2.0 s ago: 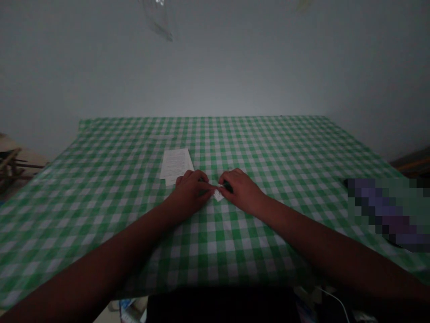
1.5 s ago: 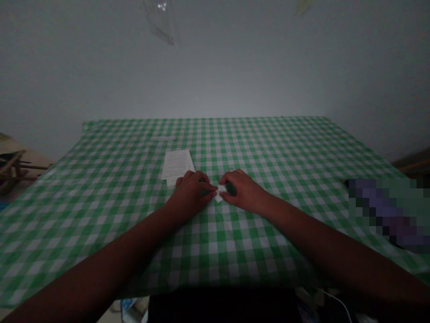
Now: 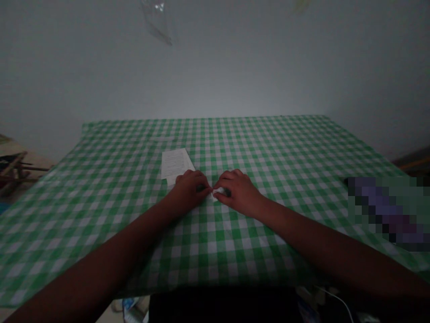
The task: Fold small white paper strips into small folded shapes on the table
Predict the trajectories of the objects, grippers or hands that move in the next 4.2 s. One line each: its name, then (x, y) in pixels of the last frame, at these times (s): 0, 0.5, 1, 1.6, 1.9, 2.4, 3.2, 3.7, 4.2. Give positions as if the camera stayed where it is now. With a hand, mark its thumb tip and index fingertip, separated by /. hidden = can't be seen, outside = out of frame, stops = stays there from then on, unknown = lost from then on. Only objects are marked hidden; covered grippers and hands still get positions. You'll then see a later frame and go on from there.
left hand: (211, 190)/(208, 190) (210, 188)/(207, 190) (210, 191)/(206, 192) (216, 199)/(213, 194) (215, 199)/(213, 194) (216, 199)/(213, 194) (215, 200)/(213, 195) (213, 202)/(213, 196) (212, 205)/(213, 196)
right hand: (214, 196)/(215, 191) (214, 196)/(216, 192) (216, 198)/(216, 193) (220, 189)/(219, 190) (224, 183)/(222, 186) (232, 170)/(228, 171) (244, 209)/(230, 196) (239, 191)/(226, 187) (235, 196)/(221, 194)

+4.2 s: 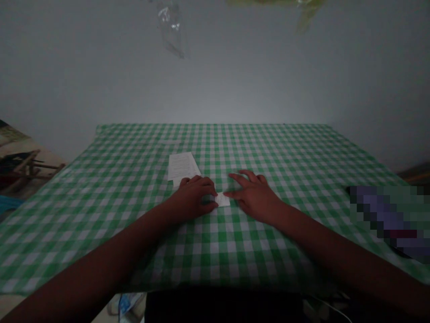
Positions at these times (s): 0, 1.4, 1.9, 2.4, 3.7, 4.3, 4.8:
left hand: (215, 207)/(217, 199) (218, 198)/(219, 199) (220, 196)/(220, 196) (219, 197)/(217, 193) (221, 201)/(224, 195) (220, 201)/(221, 195) (216, 201)/(223, 200)
right hand: (238, 200)/(224, 196) (225, 210)/(224, 195) (224, 201)/(227, 198) (233, 203)/(228, 205) (228, 198)/(231, 198) (228, 202)/(223, 200) (229, 202)/(224, 200)

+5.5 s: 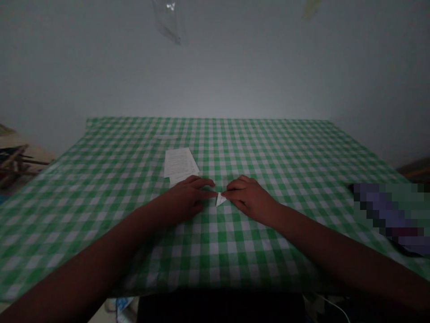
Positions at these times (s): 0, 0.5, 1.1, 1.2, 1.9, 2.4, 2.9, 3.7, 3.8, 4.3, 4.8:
left hand: (199, 203)/(220, 197) (197, 203)/(219, 197) (199, 202)/(218, 196) (198, 202)/(217, 196) (209, 200)/(216, 196) (222, 205)/(221, 199) (223, 196)/(219, 188) (225, 198)/(224, 195) (225, 199)/(224, 195) (225, 198)/(223, 197) (225, 198)/(223, 199)
right hand: (229, 199)/(222, 199) (228, 199)/(219, 200) (227, 198)/(218, 199) (227, 198)/(218, 199) (227, 199)/(218, 200) (229, 198)/(223, 199) (225, 195)/(224, 195) (224, 198)/(229, 199) stops

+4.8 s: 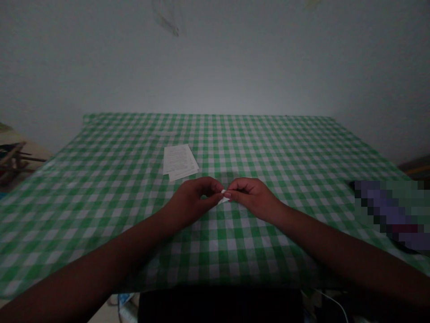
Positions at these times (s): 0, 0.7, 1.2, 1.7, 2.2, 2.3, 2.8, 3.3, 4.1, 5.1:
left hand: (224, 195)/(222, 196) (222, 190)/(219, 195) (217, 184)/(214, 191) (220, 197)/(218, 200) (217, 195)/(214, 200) (217, 196)/(214, 200) (217, 197)/(222, 198) (217, 202)/(220, 197) (218, 215)/(221, 199) (214, 201)/(220, 198)
right hand: (224, 195)/(228, 199) (224, 197)/(228, 200) (229, 192)/(227, 191) (233, 193)/(234, 197) (226, 190)/(227, 194) (225, 190)/(226, 192) (225, 193)/(227, 196) (223, 206)/(225, 192) (223, 199)/(226, 192) (221, 202)/(226, 193)

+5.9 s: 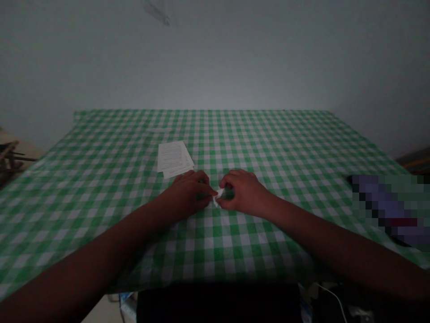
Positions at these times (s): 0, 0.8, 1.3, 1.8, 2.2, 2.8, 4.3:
small folded white paper: (218, 196) (217, 196) (217, 196) (216, 194) (214, 192) (218, 183) (220, 191)
left hand: (210, 200)/(217, 196) (217, 206)/(218, 196) (217, 207)/(218, 196) (218, 204)/(216, 195) (211, 198)/(215, 189) (213, 185)/(212, 179) (216, 192)/(214, 188)
right hand: (218, 200)/(222, 190) (220, 194)/(223, 191) (222, 191)/(224, 185) (234, 177)/(229, 174) (235, 181)/(232, 179) (230, 189)/(225, 179) (220, 208)/(217, 181)

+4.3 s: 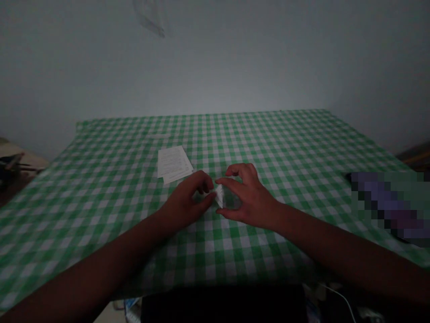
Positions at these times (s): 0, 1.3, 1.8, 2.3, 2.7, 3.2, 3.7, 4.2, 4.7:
left hand: (215, 195)/(213, 192) (217, 191)/(211, 186) (219, 193)/(218, 187) (220, 197)/(220, 186) (219, 194)/(219, 185) (218, 195)/(217, 185) (215, 198)/(216, 185) (214, 191)/(211, 183) (215, 193)/(215, 183)
right hand: (220, 211)/(216, 184) (223, 195)/(219, 181) (222, 194)/(221, 187) (221, 194)/(221, 186) (225, 192)/(220, 176) (219, 209)/(212, 182) (221, 201)/(219, 176) (223, 196)/(218, 182) (223, 190)/(219, 187)

